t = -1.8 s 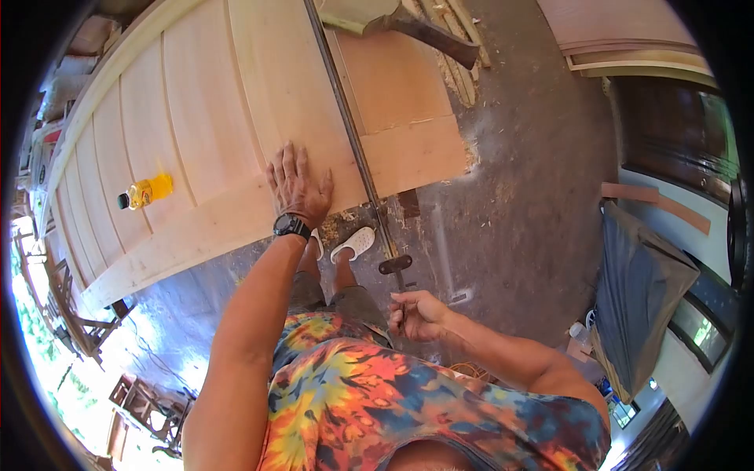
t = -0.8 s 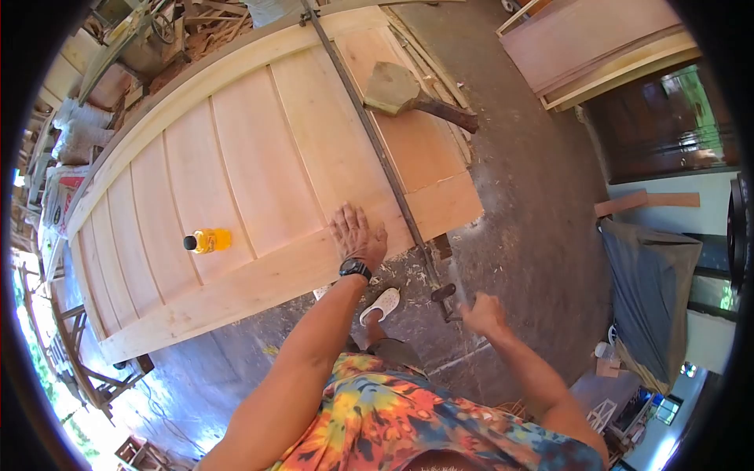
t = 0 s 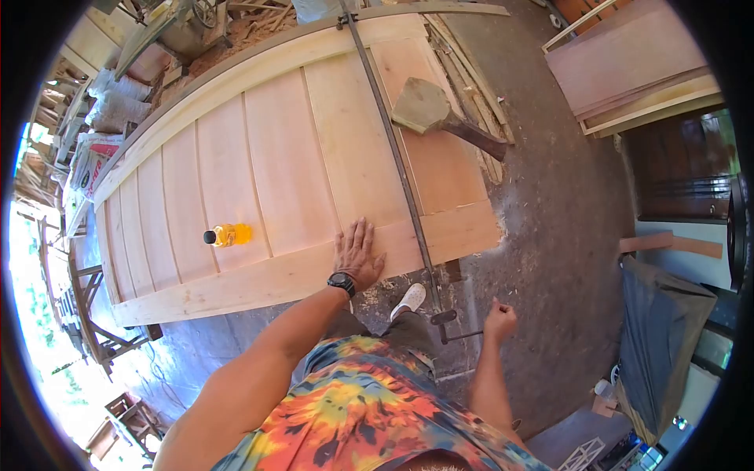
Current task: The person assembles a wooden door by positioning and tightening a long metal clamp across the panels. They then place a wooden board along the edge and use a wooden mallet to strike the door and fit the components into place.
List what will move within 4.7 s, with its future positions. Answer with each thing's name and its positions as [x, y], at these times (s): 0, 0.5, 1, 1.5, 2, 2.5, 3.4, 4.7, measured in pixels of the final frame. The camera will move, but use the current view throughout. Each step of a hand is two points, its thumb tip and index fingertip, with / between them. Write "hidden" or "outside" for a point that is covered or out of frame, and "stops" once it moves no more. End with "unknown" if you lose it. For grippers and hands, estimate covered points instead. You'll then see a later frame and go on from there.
long metal bar clamp: [394, 147] [397, 149] [399, 166] [398, 161] [398, 164] [399, 163] [395, 164] [384, 167]
left hand: [381, 257]/[369, 224] [380, 258]/[365, 227] [448, 308]/[419, 307] [446, 302]/[437, 304] [447, 306]/[436, 307] [443, 308]/[437, 308] [440, 305]/[435, 303] [441, 298]/[431, 302]
right hand: [496, 299]/[499, 308] [482, 291]/[484, 295] [465, 340]/[472, 329] [469, 335]/[474, 327] [461, 354]/[465, 358] [452, 348]/[453, 353] [440, 320]/[442, 319] [578, 308]/[579, 285]

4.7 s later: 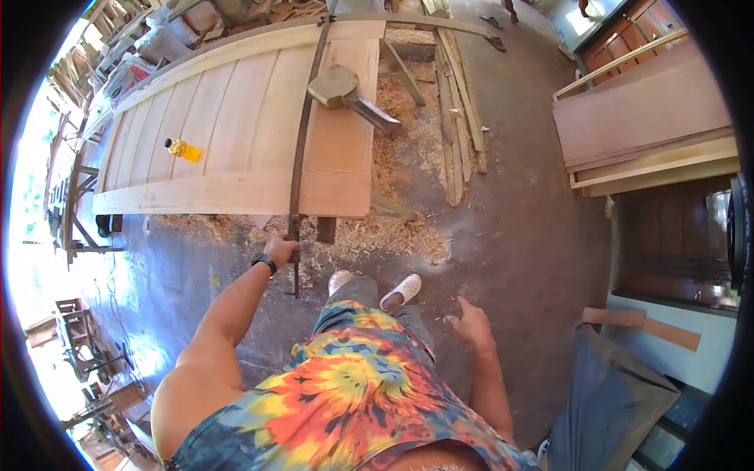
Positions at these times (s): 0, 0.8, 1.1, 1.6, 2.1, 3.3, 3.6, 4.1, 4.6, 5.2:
long metal bar clamp: [303, 132] [314, 96] [325, 69] [335, 50] stops
left hand: [299, 245]/[293, 249] [298, 238]/[275, 231] [301, 223]/[273, 218] [388, 228]/[376, 240] [358, 191]/[364, 222] [324, 212]/[344, 231] [337, 231]/[356, 249] [363, 231]/[383, 257] [367, 227]/[387, 249] [381, 217]/[388, 229]
right hand: [448, 318]/[461, 296] [467, 149]/[462, 138] [470, 84]/[462, 76] [435, 32]/[427, 30] [387, 28]/[386, 26] [356, 24]/[366, 30] [367, 27]/[375, 36] [387, 26]/[406, 34] [394, 27]/[403, 25] [431, 130]/[407, 127]

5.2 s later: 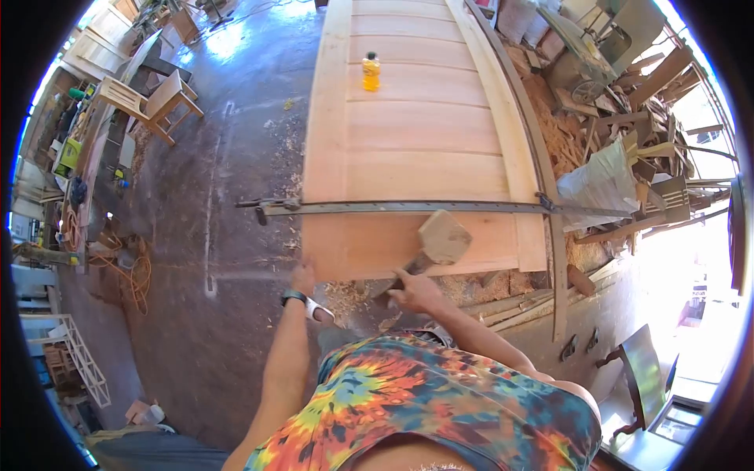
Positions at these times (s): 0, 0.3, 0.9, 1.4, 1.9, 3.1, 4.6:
long metal bar clamp: [424, 206] [424, 206] [439, 218] [451, 224] [410, 211] [398, 158] [382, 41]
left hand: [313, 255]/[310, 262] [297, 278]/[302, 284] [230, 201]/[225, 210] [205, 166]/[199, 172] [322, 55]/[317, 62] [393, 138]/[391, 134] [384, 46]/[381, 47]
right hand: [394, 296]/[399, 271] [362, 258]/[374, 244] [255, 223]/[262, 231] [260, 213]/[268, 215] [255, 181]/[252, 182] [246, 130]/[248, 141] [275, 57]/[276, 64]

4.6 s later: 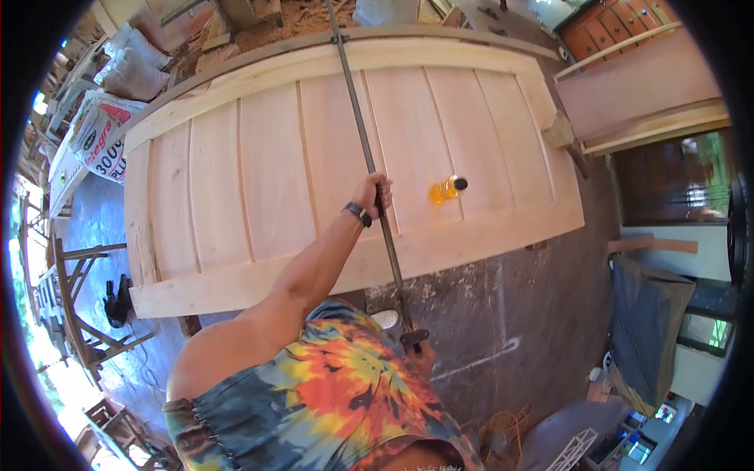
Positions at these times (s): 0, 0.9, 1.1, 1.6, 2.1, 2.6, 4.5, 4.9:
long metal bar clamp: [375, 183] [376, 230] [356, 206] stops
left hand: [386, 177]/[385, 183] [400, 296]/[390, 295] [370, 334]/[370, 330] [269, 403]/[273, 406] [278, 444]/[280, 443] [248, 443]/[255, 442] [151, 444]/[151, 446] [144, 441]/[147, 441]
right hand: [406, 342]/[412, 335] [390, 359]/[408, 338] [388, 369]/[399, 354] [403, 394]/[404, 393] [280, 394]/[282, 388] [239, 369]/[247, 368] [118, 416]/[119, 415] [111, 403]/[112, 401]

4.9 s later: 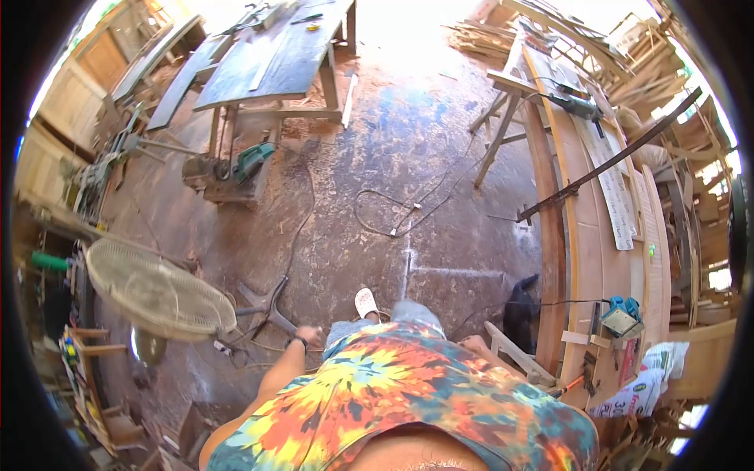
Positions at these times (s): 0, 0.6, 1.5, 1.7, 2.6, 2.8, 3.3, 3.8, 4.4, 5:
thin pale wooden strip: [266, 62] [266, 62] [274, 48] [276, 47] [501, 213] [491, 276] [489, 460] outside outside outside
left hand: [322, 328]/[321, 335] [321, 176]/[317, 181] [267, 69]/[256, 72] [270, 68]/[261, 71] [468, 168]/[465, 161] [473, 223]/[472, 217] [491, 422]/[492, 413] outside outside outside
right hand: [457, 342]/[459, 344] [438, 134]/[424, 130] [459, 141]/[458, 143] [441, 124]/[444, 129] [392, 234]/[394, 247] [388, 287]/[385, 295] [348, 364]/[349, 363] [364, 461]/[365, 461] outside outside

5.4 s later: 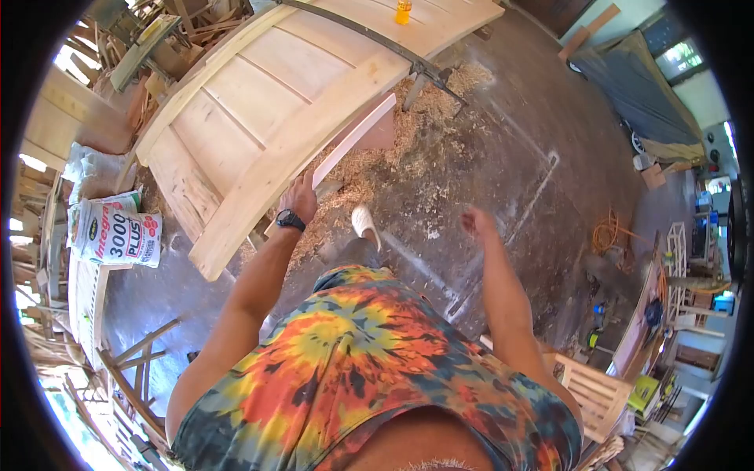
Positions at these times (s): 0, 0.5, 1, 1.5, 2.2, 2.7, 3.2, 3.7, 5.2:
long metal bar clamp: [351, 26] [351, 26] [376, 28] [378, 30] [380, 31] [378, 34] [380, 34] [361, 37] [360, 26]
thin pale wooden strip: [349, 144] [364, 115] [371, 107] [366, 108] [365, 107] [365, 107] [365, 107] [366, 110] [392, 79]
left hand: [308, 189]/[310, 173] [332, 148]/[335, 133] [340, 135]/[341, 121] [339, 136]/[338, 131] [337, 132]/[336, 130] unknown
right hand: [470, 206]/[465, 210] [462, 116]/[449, 115] [470, 116]/[459, 101] [478, 114]/[462, 114] [502, 84]/[486, 80] [474, 119]/[458, 116] [488, 78]/[484, 76] [421, 71]/[430, 67] [449, 99]/[451, 87]

